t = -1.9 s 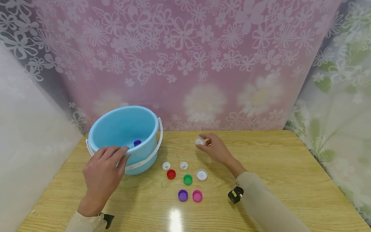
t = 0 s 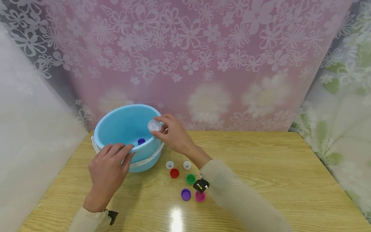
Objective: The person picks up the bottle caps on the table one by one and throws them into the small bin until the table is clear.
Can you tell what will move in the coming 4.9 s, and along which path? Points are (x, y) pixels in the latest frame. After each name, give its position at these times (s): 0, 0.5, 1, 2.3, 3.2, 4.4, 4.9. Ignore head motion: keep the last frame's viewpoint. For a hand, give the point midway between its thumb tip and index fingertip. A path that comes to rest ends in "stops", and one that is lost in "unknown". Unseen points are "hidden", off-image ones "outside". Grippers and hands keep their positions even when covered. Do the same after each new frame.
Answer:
left hand: (137, 147) (137, 148) (137, 148) (138, 149) (137, 149) (131, 147) (129, 148)
right hand: (157, 126) (155, 126) (154, 126) (159, 128) (209, 148) (208, 175) (208, 176)

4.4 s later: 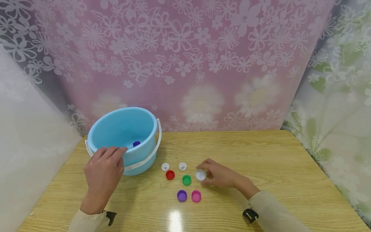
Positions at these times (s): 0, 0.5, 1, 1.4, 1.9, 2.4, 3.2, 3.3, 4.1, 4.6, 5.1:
large white bottle cap: (201, 175) (201, 176) (201, 177) (201, 177) (202, 175) (197, 153) (178, 124) (173, 123) (143, 131) stops
right hand: (203, 175) (203, 176) (202, 177) (203, 178) (204, 175) (201, 152) (181, 125) (177, 124) (147, 132) stops

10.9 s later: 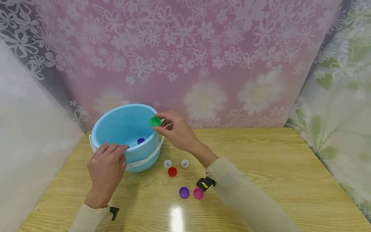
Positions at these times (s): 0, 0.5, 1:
green bottle cap: (155, 122) (149, 128) (149, 129)
right hand: (159, 123) (152, 128) (152, 129)

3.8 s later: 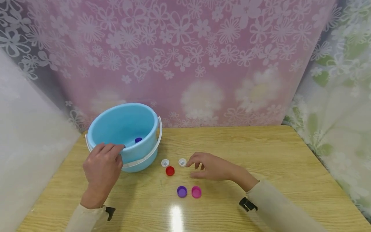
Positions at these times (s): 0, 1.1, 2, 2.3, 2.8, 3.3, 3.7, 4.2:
pink bottle cap: (197, 191) (197, 191) (194, 179) (193, 159) (184, 136) (168, 123) (151, 121) (146, 125)
right hand: (192, 172) (197, 194) (196, 180) (194, 160) (186, 137) (169, 123) (154, 122) (148, 125)

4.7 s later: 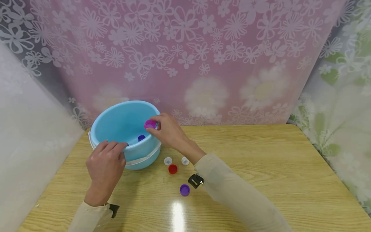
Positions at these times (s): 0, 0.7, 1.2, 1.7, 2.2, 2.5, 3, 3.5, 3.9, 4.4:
small white bottle cap: (185, 161) (185, 161) (185, 161) (185, 161) (185, 161) (186, 160) (186, 159) (187, 157) (187, 145) (182, 126)
right hand: (152, 125) (154, 125) (170, 125) (185, 143) (187, 156) (187, 159) (188, 159) (189, 156) (189, 145) (185, 126)

